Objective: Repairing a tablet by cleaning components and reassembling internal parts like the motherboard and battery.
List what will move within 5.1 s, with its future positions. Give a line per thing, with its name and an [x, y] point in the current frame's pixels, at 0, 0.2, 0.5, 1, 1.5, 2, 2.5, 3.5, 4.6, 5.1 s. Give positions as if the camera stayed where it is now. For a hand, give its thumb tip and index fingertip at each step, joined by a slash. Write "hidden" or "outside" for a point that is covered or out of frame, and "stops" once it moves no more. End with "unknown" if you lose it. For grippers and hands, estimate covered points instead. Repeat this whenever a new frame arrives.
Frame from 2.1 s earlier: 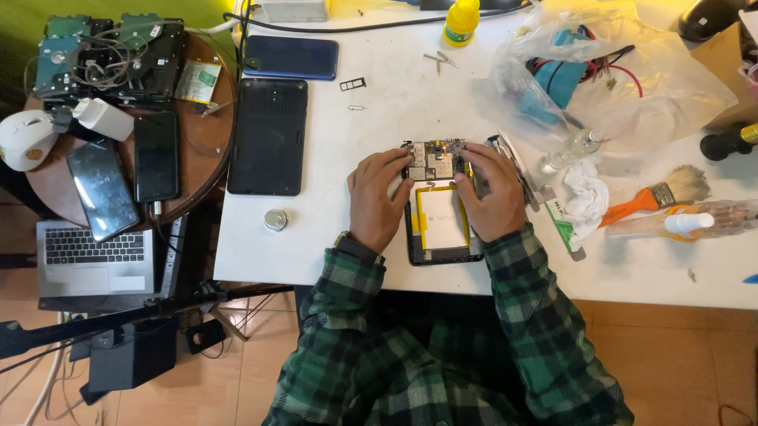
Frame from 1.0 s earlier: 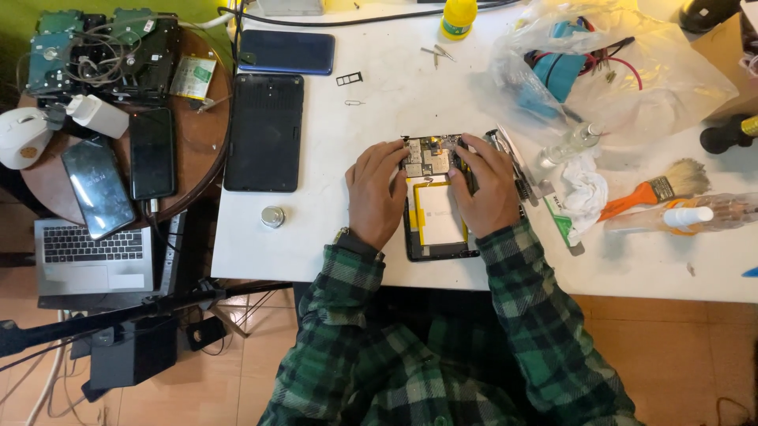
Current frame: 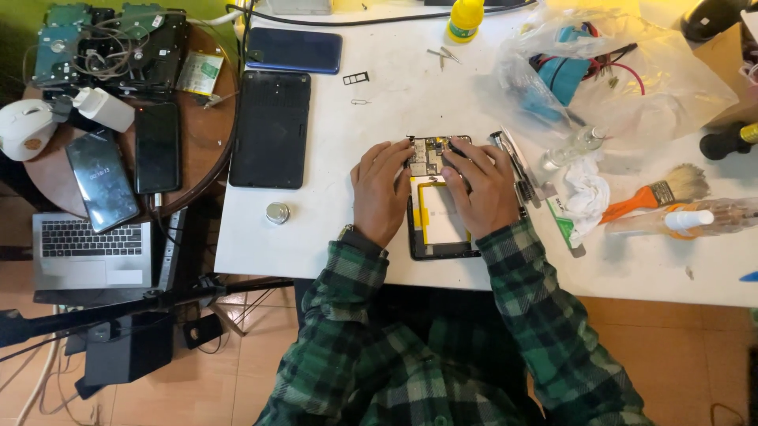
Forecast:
silver precision screwdriver: [514, 169] [514, 169] [514, 169] [514, 169] [514, 169] [514, 169] [514, 169] [511, 165] [512, 142] [501, 156]
left hand: [408, 172]/[413, 153] [408, 172]/[413, 152] [408, 172]/[413, 154] [408, 171]/[413, 157] [410, 172]/[417, 159] [393, 166]/[412, 155] [384, 166]/[404, 158] [384, 163]/[401, 158] [356, 166]/[373, 163] [358, 164]/[375, 153]
right hand: [444, 170]/[446, 153] [442, 169]/[447, 153] [446, 162]/[446, 153] [452, 159]/[447, 149] [451, 161]/[447, 147] [442, 164]/[448, 148] [440, 166]/[448, 149] [510, 148]/[508, 136] [509, 155]/[515, 141] [510, 153]/[514, 131]

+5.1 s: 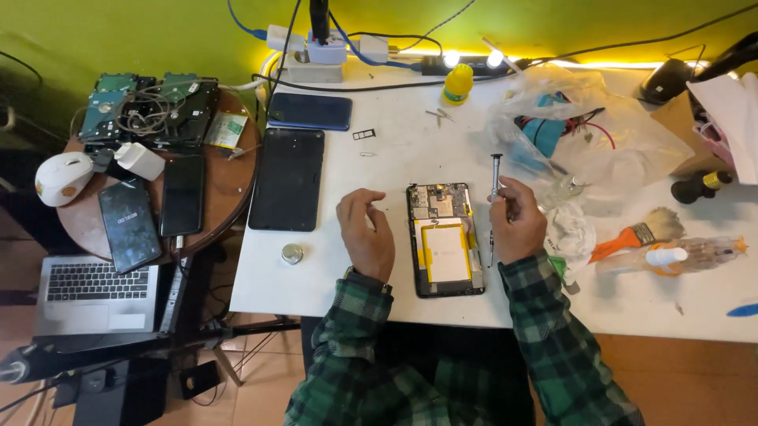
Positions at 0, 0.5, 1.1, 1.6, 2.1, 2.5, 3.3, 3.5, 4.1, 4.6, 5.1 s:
curved metal tweezers: hidden hidden hidden hidden [521, 218] [521, 218] [521, 218] [521, 218] [521, 218] [526, 227] [511, 199]
left hand: [367, 209]/[383, 199] [365, 207]/[379, 197] [394, 207]/[409, 207] [433, 225]/[434, 219] [433, 224]/[428, 221] [433, 221]/[427, 220] [429, 218]/[425, 217] [428, 218]/[425, 218] [487, 297]/[483, 288] [482, 287]/[479, 283] [475, 263]/[474, 261]
right hand: [502, 199]/[504, 180] [520, 197]/[513, 183] [511, 196]/[505, 185] [483, 205]/[477, 193] [504, 242]/[491, 236] [480, 278]/[482, 264] [479, 284]/[478, 284] [478, 283]/[479, 282] [537, 255]/[533, 246] [537, 260]/[542, 248] [510, 205]/[513, 204]

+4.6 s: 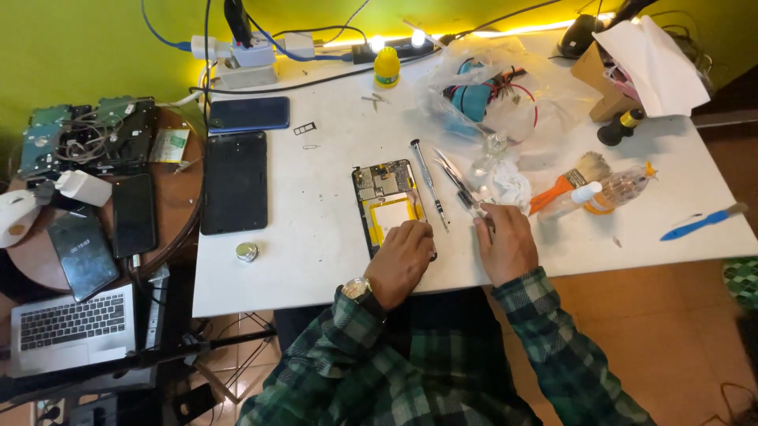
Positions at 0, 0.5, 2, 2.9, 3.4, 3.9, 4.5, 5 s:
curved metal tweezers: [463, 189] [449, 167] [452, 257] [443, 254] hidden hidden hidden [452, 247]
left hand: [430, 253]/[428, 250] [417, 230]/[417, 228] [409, 232]/[415, 230] [410, 235]/[417, 230] [410, 236]/[418, 231] stops
right hand: [479, 219]/[482, 207] [448, 173]/[453, 172] [450, 257]/[448, 254] [445, 252]/[445, 252] [442, 248]/[444, 247] [441, 247]/[442, 246] [443, 245]/[443, 245] [449, 248]/[448, 244]

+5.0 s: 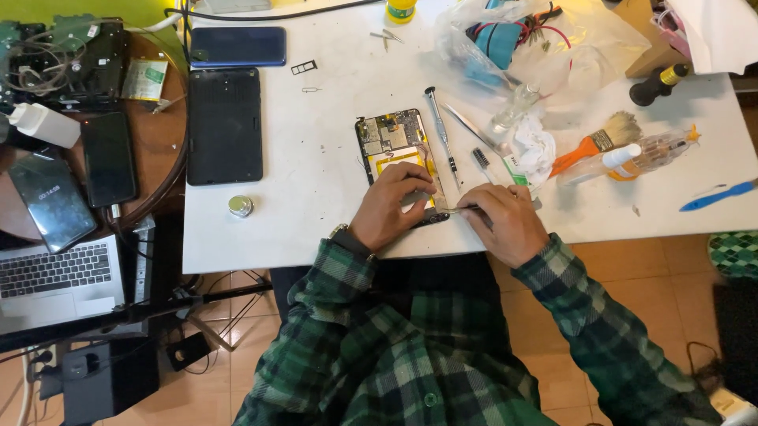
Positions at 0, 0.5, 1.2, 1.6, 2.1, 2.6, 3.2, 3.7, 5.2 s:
curved metal tweezers: [467, 208] [454, 212] hidden hidden [462, 210] [468, 210] [466, 209] [466, 207] [459, 182]
left hand: [426, 200]/[433, 193] [426, 199]/[433, 192] [425, 200]/[434, 193] [426, 201]/[433, 193] [430, 207]/[435, 197] [444, 208]/[440, 208] [446, 201]/[439, 199] [436, 197]/[438, 198] [436, 186]/[431, 183]
right hand: [462, 209]/[461, 205] [458, 210]/[457, 208] [454, 207]/[454, 207] [455, 207]/[454, 207] [458, 208]/[455, 206] [453, 213]/[456, 204] [447, 205]/[451, 203] [450, 205]/[448, 200] [445, 184]/[444, 175]

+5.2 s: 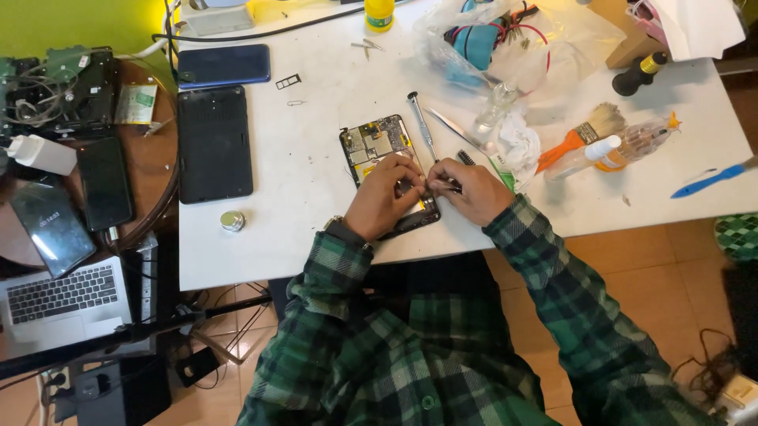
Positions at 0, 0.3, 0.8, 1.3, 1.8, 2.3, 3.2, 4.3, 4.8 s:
silver precision screwdriver: [428, 137] [428, 137] [428, 137] [428, 137] [428, 137] [425, 129] [485, 172] [472, 194] [475, 193]
curved metal tweezers: [448, 183] [446, 181] [452, 180] [485, 195] [468, 185] [466, 177] [461, 163] stops
left hand: [424, 190]/[419, 187] [428, 191]/[421, 185] [425, 181]/[419, 178] [423, 180]/[418, 179] [422, 180]/[416, 177] [414, 169]/[415, 162] [431, 225]/[429, 207] [428, 224]/[419, 202] [428, 225]/[420, 202]
right hand: [433, 187]/[432, 178] [431, 184]/[430, 176] [438, 181]/[440, 168] [483, 196]/[474, 193] [471, 185]/[455, 179] [426, 136]/[430, 122] [483, 180]/[531, 126] [474, 196]/[506, 153] [476, 197]/[513, 153]

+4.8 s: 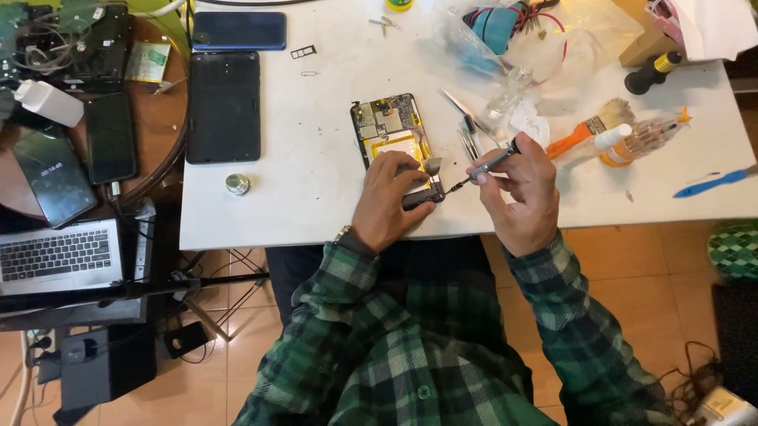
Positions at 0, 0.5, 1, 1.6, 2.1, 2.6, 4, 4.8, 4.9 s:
silver precision screwdriver: [484, 167] [484, 166] [474, 170] [467, 167] [465, 168] [460, 160] [463, 160] [465, 153] [467, 152]
left hand: [432, 205]/[425, 182] [432, 204]/[426, 180] [432, 204]/[426, 180] [430, 203]/[425, 180] [431, 204]/[426, 181] [426, 192]/[425, 177] [364, 170]/[385, 150] stops
right hand: [483, 174]/[525, 129] [484, 174]/[523, 129] [470, 175]/[504, 135] [461, 176]/[487, 140] [466, 176]/[487, 142] [467, 167]/[481, 127] [452, 174]/[487, 130] [472, 161]/[495, 116] [474, 163]/[501, 116]

